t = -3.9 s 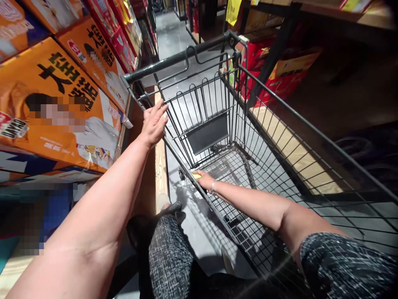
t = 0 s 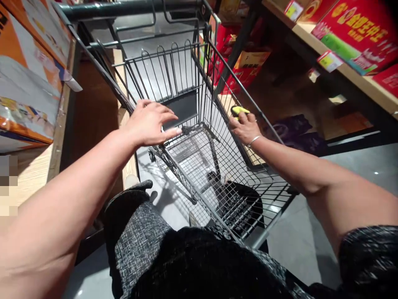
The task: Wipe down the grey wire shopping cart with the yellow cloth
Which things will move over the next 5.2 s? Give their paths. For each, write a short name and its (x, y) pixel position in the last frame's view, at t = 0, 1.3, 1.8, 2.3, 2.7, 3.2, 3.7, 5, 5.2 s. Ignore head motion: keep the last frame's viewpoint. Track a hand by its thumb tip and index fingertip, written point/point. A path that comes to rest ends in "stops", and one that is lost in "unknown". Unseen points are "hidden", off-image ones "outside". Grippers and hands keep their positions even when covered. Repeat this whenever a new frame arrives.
grey wire shopping cart: (199, 137) (200, 120) (201, 127) (200, 124) (200, 120) (196, 126) (193, 123) (197, 126) (197, 123)
yellow cloth: (239, 111) (188, 156) (208, 173) (237, 128) (239, 144) (218, 159) (194, 175) hidden hidden
left hand: (180, 132)/(179, 124) (178, 97)/(174, 101) (173, 93)/(178, 96) unknown
right hand: (230, 132)/(228, 133) (187, 156)/(185, 152) (209, 174)/(206, 172) (238, 137)/(238, 138) (241, 151)/(239, 150) unknown

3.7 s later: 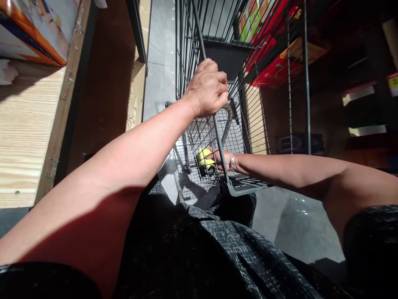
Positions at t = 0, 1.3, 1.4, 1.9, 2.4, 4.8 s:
grey wire shopping cart: (233, 100) (237, 105) (237, 101) (237, 100) (241, 96) (296, 150)
yellow cloth: (206, 158) hidden hidden (246, 170) hidden (301, 118)
left hand: (226, 94)/(225, 103) (223, 97)/(229, 104) (223, 96)/(230, 103) (226, 99)/(236, 97) (228, 94)/(230, 95) (233, 189)/(193, 150)

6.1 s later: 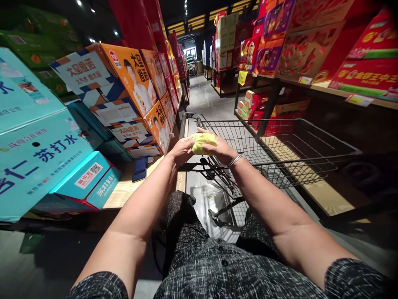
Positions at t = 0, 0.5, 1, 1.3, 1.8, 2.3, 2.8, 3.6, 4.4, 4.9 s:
grey wire shopping cart: (255, 154) (255, 154) (255, 156) (252, 153) (254, 155) (252, 152) (249, 152) (238, 148) (233, 146) (234, 145)
yellow cloth: (204, 143) (212, 148) (190, 167) (200, 172) (190, 171) (214, 184) (205, 159) (236, 149) (278, 148) (212, 154)
left hand: (200, 139)/(203, 138) (195, 138)/(187, 134) (167, 150)/(189, 155) (169, 151)/(189, 155) (170, 150)/(189, 154) (174, 147)/(185, 151) (197, 149)/(199, 142) (202, 161)/(198, 154) (199, 158)/(195, 154) (196, 158)/(191, 153)
right hand: (202, 147)/(196, 130) (202, 153)/(203, 139) (187, 178)/(179, 177) (200, 184)/(194, 184) (191, 180)/(183, 183) (213, 193)/(212, 194) (203, 167)/(197, 167) (229, 153)/(232, 144) (273, 151)/(274, 143) (213, 156)/(210, 150)

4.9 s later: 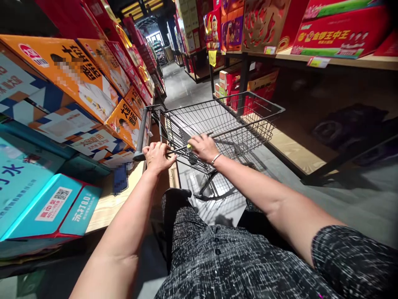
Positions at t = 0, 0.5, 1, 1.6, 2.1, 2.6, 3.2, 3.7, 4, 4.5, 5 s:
grey wire shopping cart: (210, 133) (206, 132) (207, 130) (207, 132) (204, 131) (199, 133) (194, 134) (197, 136) (196, 136) (198, 136) (199, 134)
yellow cloth: (191, 146) (211, 165) (199, 142) (212, 149) (216, 131) (235, 124) (222, 132) (245, 131) (217, 138) (217, 155) (223, 151)
left hand: (175, 155)/(169, 150) (172, 155)/(168, 150) (167, 155)/(166, 151) (165, 151)/(164, 150) (192, 154)/(187, 145) (193, 156)/(188, 144) (200, 149)/(198, 142) (200, 151)/(199, 144) (201, 153)/(200, 144) (201, 154)/(202, 141) (202, 153)/(203, 140)
right hand: (192, 148)/(188, 142) (209, 167)/(207, 169) (197, 154)/(190, 151) (215, 158)/(207, 155) (219, 137)/(212, 133) (233, 130)/(232, 124) (226, 138)/(218, 131) (246, 135)/(240, 129) (220, 145)/(214, 136) (218, 163)/(211, 164) (226, 157)/(221, 156)

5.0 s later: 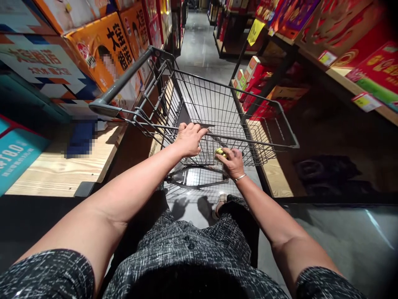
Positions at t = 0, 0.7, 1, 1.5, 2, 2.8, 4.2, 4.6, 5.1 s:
grey wire shopping cart: (206, 123) (211, 121) (207, 119) (205, 119) (207, 120) (210, 120) (214, 120) (220, 115) (227, 113)
yellow cloth: (221, 152) (227, 164) (265, 144) (222, 135) (284, 145) (233, 164) (278, 154) (252, 150) (232, 161)
left hand: (200, 147)/(207, 132) (213, 150)/(217, 133) (212, 150)/(215, 133) (212, 149)/(214, 134) (214, 148)/(215, 133) (214, 145)/(216, 133) (216, 147)/(221, 136) (228, 147)/(237, 135) (236, 139)/(236, 132)
right hand: (222, 159)/(216, 156) (227, 167)/(223, 164) (263, 151)/(267, 137) (227, 143)/(221, 132) (286, 149)/(285, 141) (235, 168)/(235, 159) (271, 159)/(278, 148) (253, 158)/(254, 144) (226, 172)/(221, 171)

